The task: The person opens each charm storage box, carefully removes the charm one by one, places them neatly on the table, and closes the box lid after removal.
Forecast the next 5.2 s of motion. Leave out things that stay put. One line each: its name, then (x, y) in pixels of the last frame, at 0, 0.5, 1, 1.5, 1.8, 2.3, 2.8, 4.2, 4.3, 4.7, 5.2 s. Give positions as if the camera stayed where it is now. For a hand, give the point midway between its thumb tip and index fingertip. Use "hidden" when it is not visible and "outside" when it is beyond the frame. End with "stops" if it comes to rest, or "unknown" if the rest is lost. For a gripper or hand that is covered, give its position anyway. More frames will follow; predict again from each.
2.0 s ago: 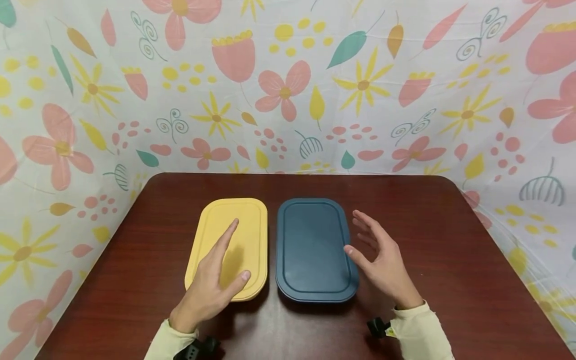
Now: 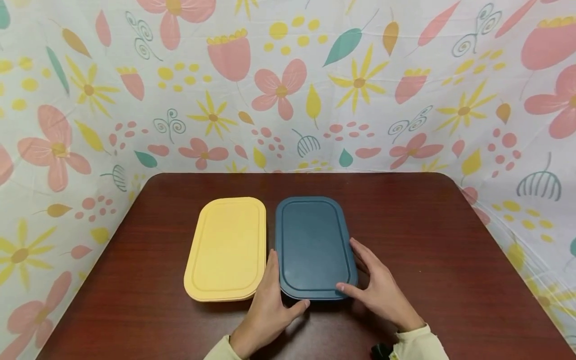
blue box lid: (314, 246) (314, 246) (314, 246) (315, 245) (316, 245) (319, 245) (320, 241) (370, 219) (376, 220) (401, 221) (421, 233)
right hand: (351, 260) (347, 266) (348, 268) (349, 268) (352, 268) (354, 267) (356, 263) (413, 248) (421, 248) (449, 252) (470, 261)

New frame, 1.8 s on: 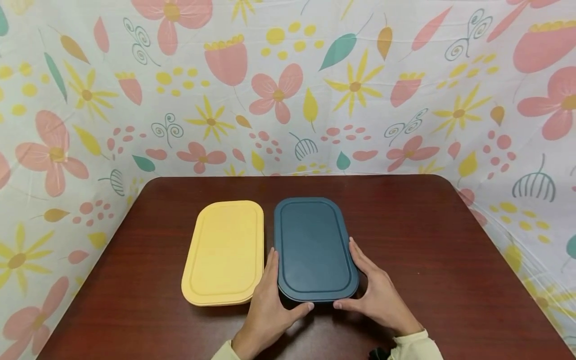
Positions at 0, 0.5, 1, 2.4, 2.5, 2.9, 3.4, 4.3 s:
blue box lid: (313, 247) (316, 247) (317, 243) (367, 221) (373, 222) (398, 223) (417, 234) (425, 245)
left hand: (304, 274) (305, 273) (306, 270) (356, 248) (363, 248) (392, 250) (415, 259) (422, 265)
right hand: (349, 270) (351, 269) (353, 265) (410, 249) (418, 249) (446, 253) (466, 261) (467, 268)

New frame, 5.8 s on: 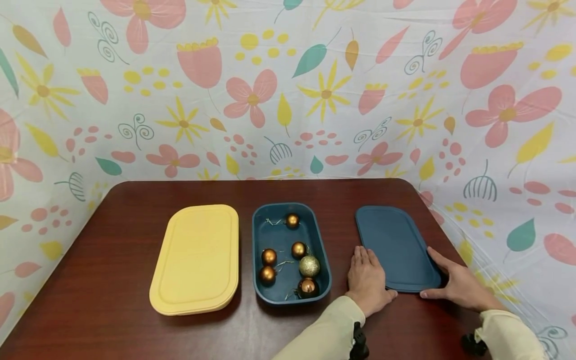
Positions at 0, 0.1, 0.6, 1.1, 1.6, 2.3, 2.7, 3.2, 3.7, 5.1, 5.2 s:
left hand: (394, 269) (394, 269) (394, 269) (406, 265) (406, 250) (374, 230) (351, 230) (305, 232) (267, 241) (165, 265) (164, 264)
right hand: (432, 270) (433, 270) (433, 271) (433, 263) (422, 250) (396, 242) (377, 242) (352, 246) (326, 248) (228, 283) (228, 281)

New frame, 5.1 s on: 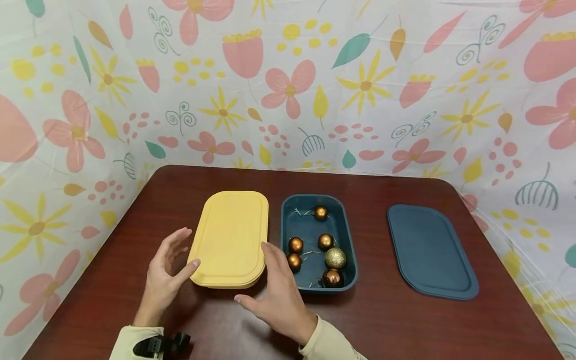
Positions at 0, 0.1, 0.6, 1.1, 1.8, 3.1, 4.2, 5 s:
yellow box lid: (230, 237) (230, 237) (230, 237) (230, 238) (230, 238) (229, 225) (247, 214) (280, 207)
left hand: (202, 244) (201, 243) (206, 244) (212, 249) (212, 257) (209, 249) (227, 243) (257, 239)
right hand: (258, 267) (258, 265) (257, 252) (253, 257) (255, 262) (257, 250) (281, 240) (320, 238)

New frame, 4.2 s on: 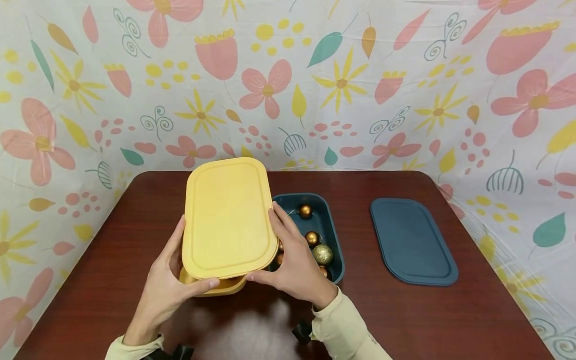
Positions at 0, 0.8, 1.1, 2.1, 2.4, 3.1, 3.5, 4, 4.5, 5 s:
yellow box lid: (229, 216) (262, 206) (284, 200) (352, 205) (366, 211) (385, 226) (391, 233) (392, 240) (394, 246) (386, 251)
left hand: (211, 247) (240, 240) (261, 233) (335, 234) (352, 237) (374, 248) (381, 255) (386, 262) (389, 268) (382, 271)
right hand: (265, 240) (303, 235) (328, 232) (401, 240) (414, 246) (432, 257) (438, 262) (438, 267) (438, 270) (429, 270)

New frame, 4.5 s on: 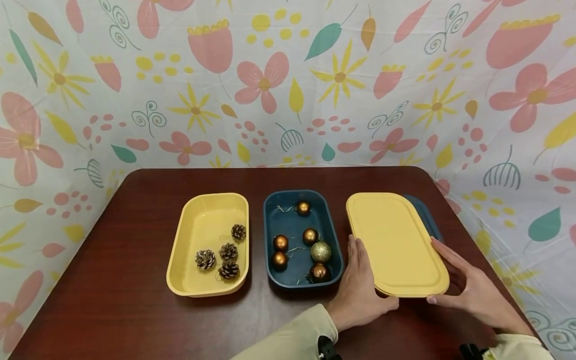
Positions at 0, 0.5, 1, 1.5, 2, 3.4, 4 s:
yellow box lid: (394, 243) (386, 248) (380, 248) (374, 246) (365, 242) stops
left hand: (389, 265) (381, 268) (377, 269) (378, 273) (391, 284) (349, 263) (287, 248)
right hand: (438, 267) (429, 266) (422, 266) (413, 263) (398, 263) (402, 252) (382, 245)

